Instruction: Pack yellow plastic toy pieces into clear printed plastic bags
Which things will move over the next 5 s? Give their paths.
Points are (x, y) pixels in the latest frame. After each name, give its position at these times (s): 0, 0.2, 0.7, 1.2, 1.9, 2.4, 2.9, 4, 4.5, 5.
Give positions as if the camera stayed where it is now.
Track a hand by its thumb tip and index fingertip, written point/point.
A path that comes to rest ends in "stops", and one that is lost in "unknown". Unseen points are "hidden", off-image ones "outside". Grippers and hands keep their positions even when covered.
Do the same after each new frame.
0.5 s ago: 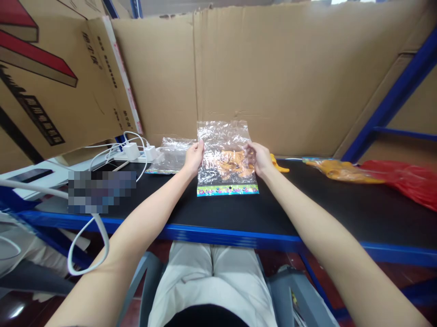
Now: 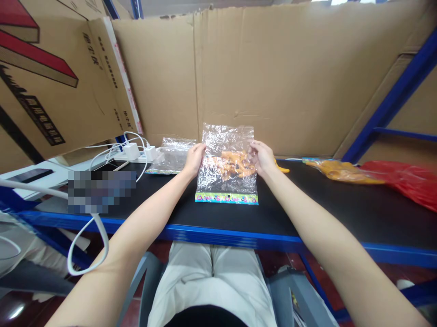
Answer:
clear plastic bag with printed header: (227, 164) (227, 166) (225, 163) (230, 150) (228, 134) (230, 130) (234, 122) (182, 152) (178, 155) (175, 153)
left hand: (206, 143)/(204, 152) (205, 142)/(203, 152) (203, 139)/(203, 149) (210, 144)/(209, 154) (207, 142)/(202, 156) (207, 142)/(204, 147) (232, 166)/(243, 150) (178, 164)/(182, 164) (185, 177)/(183, 168) (196, 174)/(194, 165)
right hand: (250, 145)/(251, 143) (250, 142)/(252, 145) (248, 141)/(249, 145) (251, 139)/(251, 141) (250, 142)/(249, 145) (254, 138)/(252, 141) (260, 133)/(255, 136) (228, 168)/(225, 163) (228, 170)/(224, 165) (226, 177)/(225, 166)

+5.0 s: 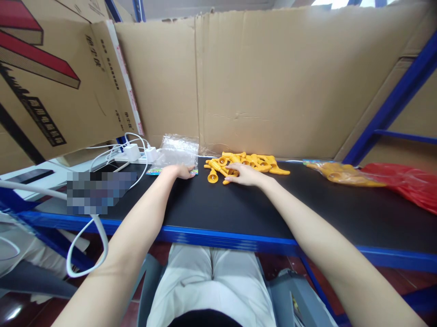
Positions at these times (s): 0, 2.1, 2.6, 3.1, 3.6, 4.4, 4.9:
clear plastic bag with printed header: (341, 174) (333, 173) (328, 172) (323, 171) (303, 166) (238, 143) (235, 160)
left hand: (196, 175)/(195, 166) (201, 168)/(202, 167) (206, 170)/(209, 164) (210, 172)/(214, 163) (214, 176)/(218, 166) (217, 172)/(218, 158) (218, 163)/(222, 153)
right hand: (227, 179)/(225, 168) (327, 179)/(337, 171) unknown

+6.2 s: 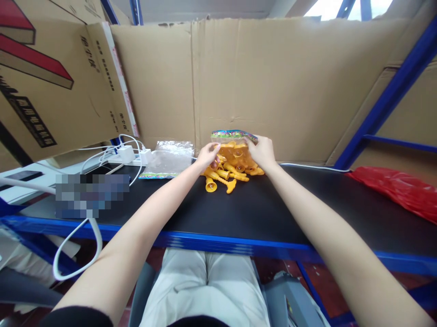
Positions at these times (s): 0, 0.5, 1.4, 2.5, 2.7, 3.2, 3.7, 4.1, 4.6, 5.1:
clear plastic bag with printed header: (234, 149) (230, 147) (227, 115) (221, 149) (221, 150) (221, 154) (228, 156) (230, 151) (223, 142) (222, 140)
left hand: (220, 145)/(220, 144) (215, 143)/(215, 145) (194, 104)/(204, 101) (205, 141)/(204, 146) (205, 142)/(203, 147) (201, 147)/(201, 155) (208, 152)/(205, 158) (204, 149)/(206, 155) (196, 146)/(199, 153) (197, 147)/(199, 154)
right hand: (245, 139)/(243, 143) (237, 131)/(242, 134) (251, 90)/(246, 80) (253, 142)/(247, 145) (244, 149)/(241, 154) (244, 151)/(245, 153) (242, 148)/(244, 154) (247, 146)/(247, 153) (242, 151)/(243, 159) (243, 147)/(243, 156)

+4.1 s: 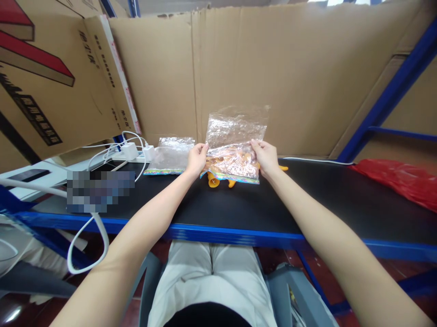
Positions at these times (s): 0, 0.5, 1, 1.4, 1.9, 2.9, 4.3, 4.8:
clear plastic bag with printed header: (234, 145) (226, 137) (226, 135) (222, 145) (228, 155) (220, 143) (224, 111) (178, 153)
left hand: (207, 144)/(209, 151) (199, 142)/(202, 148) (200, 142)/(202, 149) (200, 144)/(199, 150) (202, 147)/(202, 151) (196, 141)/(199, 142) (203, 148)/(221, 136) (174, 170)/(179, 169)
right hand: (251, 140)/(251, 148) (246, 146)/(246, 154) (247, 141)/(246, 151) (245, 144)/(245, 152) (248, 142)/(250, 151) (244, 146)/(244, 152) (246, 145)/(244, 141) (231, 162)/(227, 155)

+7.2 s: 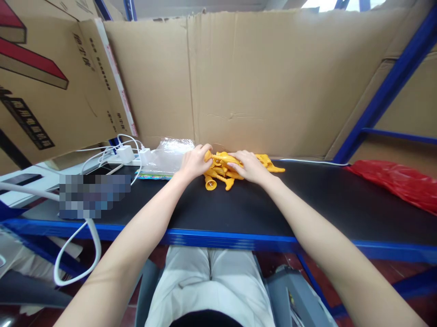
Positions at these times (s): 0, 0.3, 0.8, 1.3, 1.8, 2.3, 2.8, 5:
thin yellow toy stick: (222, 157) (223, 158) (221, 160) (219, 160) (209, 156) (190, 145) (188, 152) (197, 163)
left hand: (210, 159)/(212, 150) (212, 162)/(212, 156) (213, 165)/(214, 158) (212, 164)/(212, 158) (205, 159)/(205, 155) (192, 150)/(192, 150) (192, 157)/(191, 155) (195, 172)/(199, 163)
right hand: (230, 164)/(227, 156) (234, 161)/(230, 157) (232, 165)/(229, 160) (231, 165)/(228, 160) (237, 162)/(236, 157) stops

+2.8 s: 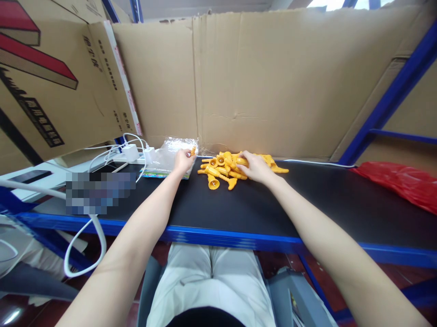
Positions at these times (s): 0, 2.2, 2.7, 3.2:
thin yellow toy stick: (192, 152) (201, 162) stops
left hand: (195, 156)/(194, 155) (198, 171)/(202, 162) (196, 171)/(202, 163) (198, 168)/(203, 163)

